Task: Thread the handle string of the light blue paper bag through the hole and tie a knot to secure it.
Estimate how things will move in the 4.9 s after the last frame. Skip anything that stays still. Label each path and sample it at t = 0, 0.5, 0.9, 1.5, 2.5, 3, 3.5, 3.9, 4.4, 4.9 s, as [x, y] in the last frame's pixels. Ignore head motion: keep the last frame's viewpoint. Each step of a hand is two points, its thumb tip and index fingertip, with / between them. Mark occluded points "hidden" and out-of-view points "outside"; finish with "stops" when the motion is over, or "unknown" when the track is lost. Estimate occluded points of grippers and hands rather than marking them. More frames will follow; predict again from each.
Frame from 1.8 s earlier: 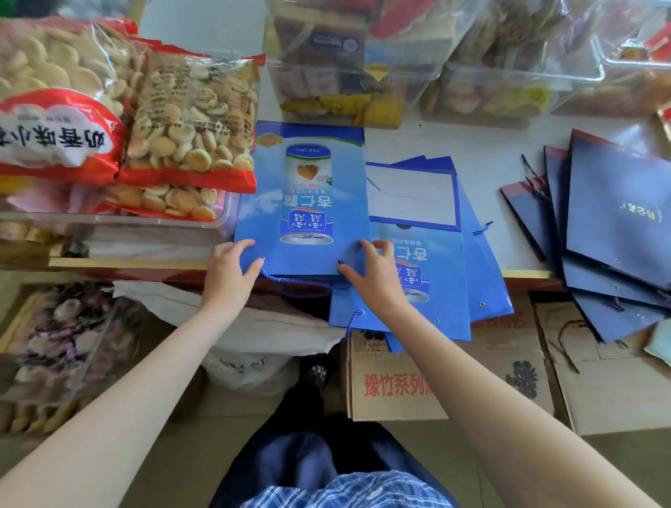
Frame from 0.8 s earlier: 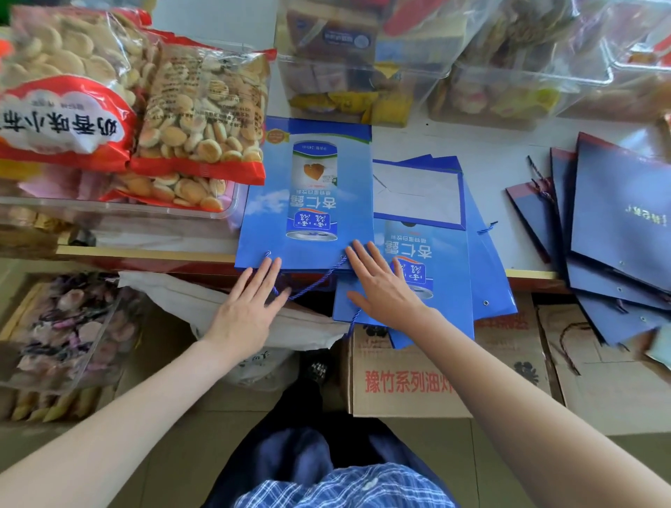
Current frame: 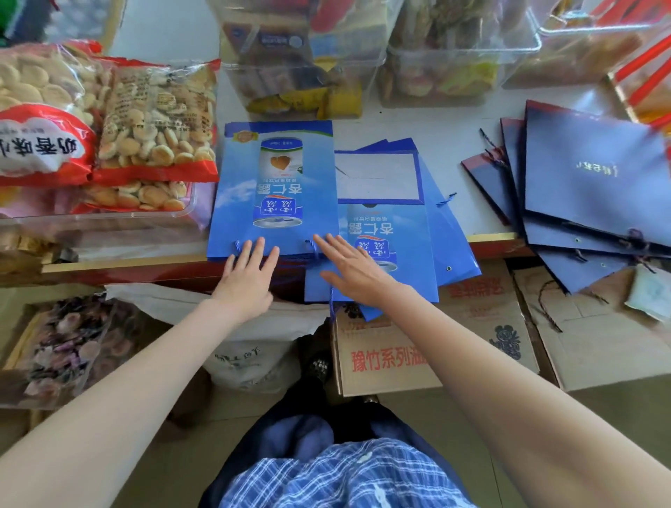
light blue paper bag: [383, 222] [380, 225] [465, 212] [602, 250] [480, 312] [448, 320] [456, 320] [463, 334] [491, 344] [499, 357]
left hand: [266, 286]/[269, 242] [351, 311]/[357, 272] [388, 288]/[385, 254] outside [571, 232]/[591, 218] [489, 239]/[496, 232] [471, 228]/[475, 220] [492, 254]/[491, 251] [546, 263]/[541, 261] [560, 273]/[556, 274]
right hand: [321, 269]/[316, 231] [416, 293]/[434, 272] [585, 238]/[586, 232] outside [596, 279]/[626, 270] [591, 241]/[584, 236] outside outside/[655, 217] [555, 312]/[546, 323] [547, 305]/[533, 316]

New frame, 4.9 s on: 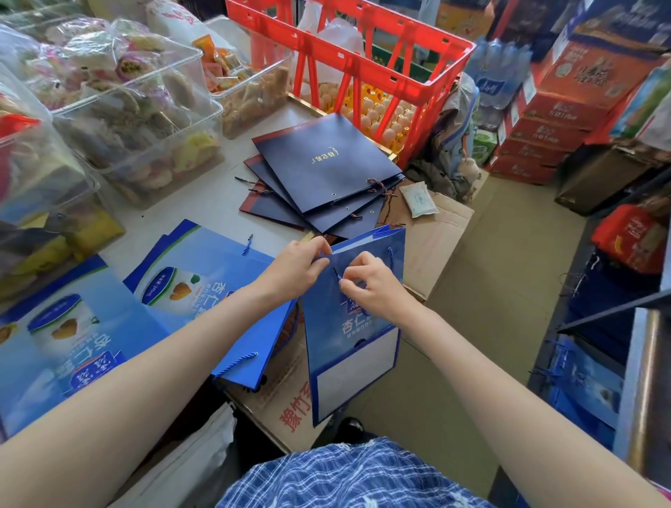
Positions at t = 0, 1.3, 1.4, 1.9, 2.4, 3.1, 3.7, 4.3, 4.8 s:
light blue paper bag: [353, 327] [334, 328] [333, 323] [343, 302] [345, 318] [344, 320] [338, 320] [341, 344] [333, 346]
left hand: [325, 252]/[327, 253] [324, 260]/[336, 251] [322, 259]/[336, 250] [316, 251]/[314, 249] [316, 240]/[316, 241] [318, 246]/[317, 248] [322, 248]/[322, 249] [324, 256]/[327, 259] [323, 258]/[324, 262]
right hand: [337, 277]/[339, 288] [342, 253]/[337, 248] [343, 254]/[339, 252] [364, 235]/[361, 225] [327, 265]/[328, 267] [326, 272]/[327, 279] [329, 275]/[334, 289] [326, 271]/[330, 253] [321, 274]/[323, 262]

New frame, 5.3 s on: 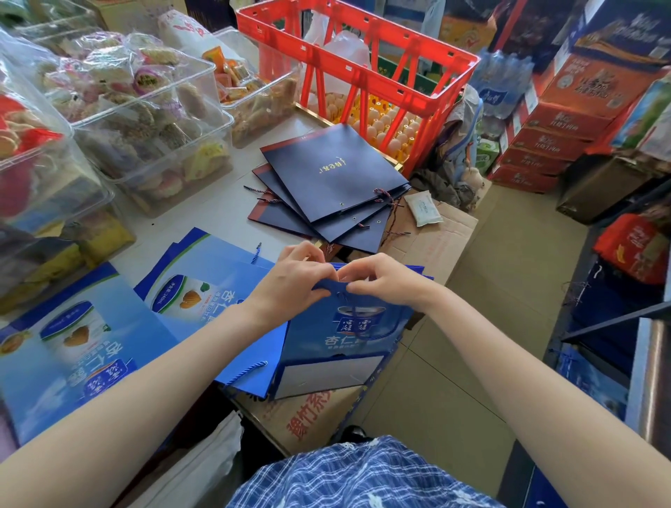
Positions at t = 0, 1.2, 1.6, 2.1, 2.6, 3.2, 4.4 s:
light blue paper bag: [344, 331] [374, 311] [363, 309] [402, 286] [374, 329] [351, 305] [334, 331]
left hand: [325, 292]/[330, 281] [329, 285]/[330, 278] [327, 284]/[328, 280] [375, 243]/[375, 252] [344, 315]/[347, 285] [319, 280]/[329, 255] [309, 274]/[339, 258]
right hand: [345, 286]/[331, 276] [378, 266]/[380, 269] [391, 270]/[394, 244] [406, 261]/[414, 269] [358, 312]/[354, 292] [357, 278]/[364, 257] [353, 269]/[348, 265]

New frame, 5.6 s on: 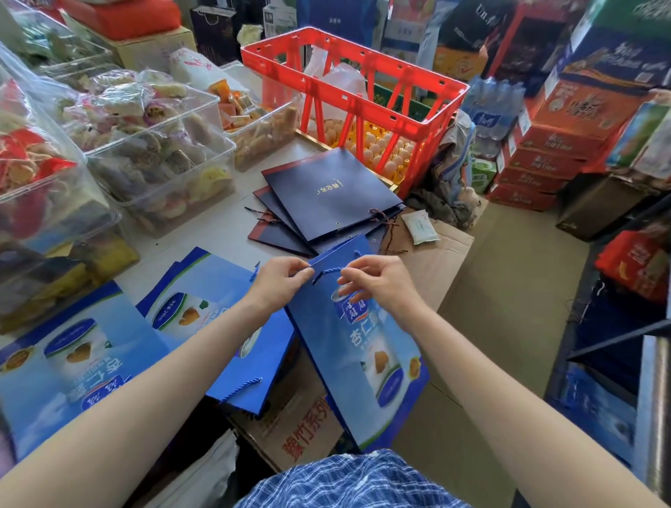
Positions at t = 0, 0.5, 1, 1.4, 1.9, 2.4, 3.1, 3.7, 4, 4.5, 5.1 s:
light blue paper bag: [362, 340] [366, 342] [368, 339] [373, 339] [357, 334] [356, 330] [350, 332] [355, 291] [362, 290] [359, 288] [357, 299]
left hand: [310, 268]/[314, 277] [314, 269]/[319, 282] [319, 267]/[325, 274] [315, 263]/[321, 267] [321, 260]/[325, 265] [322, 260]/[327, 265] [323, 284]/[332, 290] [327, 293]/[333, 297] [327, 291]/[333, 293] [330, 282]/[324, 275] [328, 270]/[327, 290]
right hand: [343, 273]/[344, 276] [349, 269]/[339, 269] [334, 268]/[327, 264] [332, 277]/[332, 277] [333, 271]/[331, 272] [331, 270]/[329, 270] [331, 284]/[336, 269] [335, 315]/[344, 311] [334, 309]/[341, 308] [330, 301]/[335, 300] [335, 274]/[335, 272]

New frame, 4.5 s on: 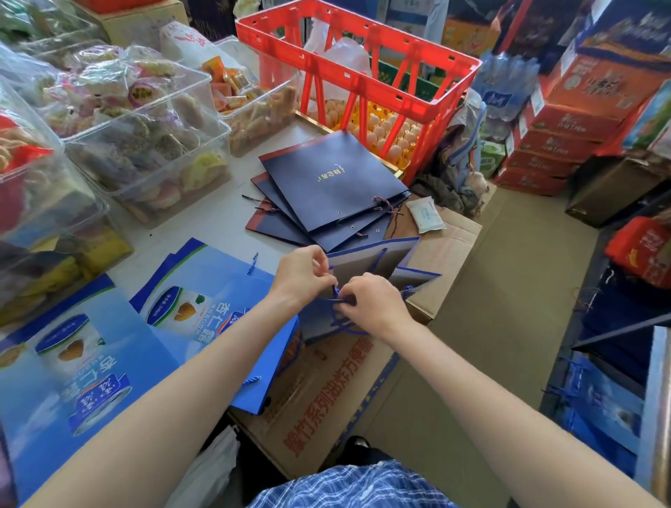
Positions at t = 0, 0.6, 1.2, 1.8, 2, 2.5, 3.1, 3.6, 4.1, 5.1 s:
light blue paper bag: [362, 285] [359, 297] [354, 293] [356, 296] [354, 295] [350, 293] [349, 291] [344, 291] [343, 289] [340, 282]
left hand: [331, 278]/[324, 272] [328, 266]/[327, 288] [334, 261]/[323, 272] [327, 264]/[326, 264] [324, 258]/[321, 262] [325, 256]/[321, 269] [320, 257]/[317, 257] [321, 259]/[323, 262] [321, 268]/[323, 257] [318, 258]/[318, 257]
right hand: [330, 299]/[335, 297] [336, 270]/[336, 268] [335, 264]/[332, 261] [331, 262]/[325, 256] [327, 260]/[324, 255] [325, 254]/[331, 250] [330, 259]/[326, 255] [330, 259]/[322, 252] [336, 261]/[331, 244] [328, 284]/[335, 277]

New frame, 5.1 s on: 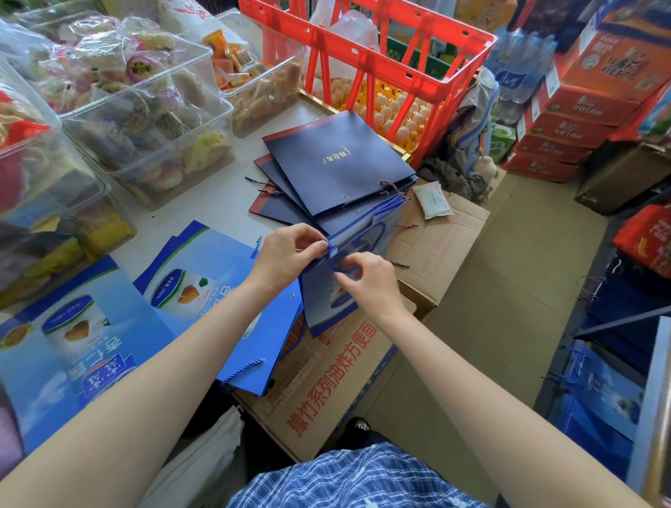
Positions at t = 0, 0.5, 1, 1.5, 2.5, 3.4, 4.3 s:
light blue paper bag: [346, 267] [342, 263] [344, 268] [343, 266] [338, 301] [350, 293] [350, 294]
left hand: [324, 242]/[323, 241] [323, 247]/[324, 243] [318, 246]/[319, 246] [322, 246]/[328, 244] [310, 275]/[317, 273] [325, 292]/[330, 273] [312, 274]/[316, 271]
right hand: [333, 269]/[340, 262] [329, 268]/[336, 269] [335, 281]/[343, 280] [318, 267]/[329, 261] [334, 281]/[325, 261] [335, 289]/[336, 281] [318, 269]/[334, 257]

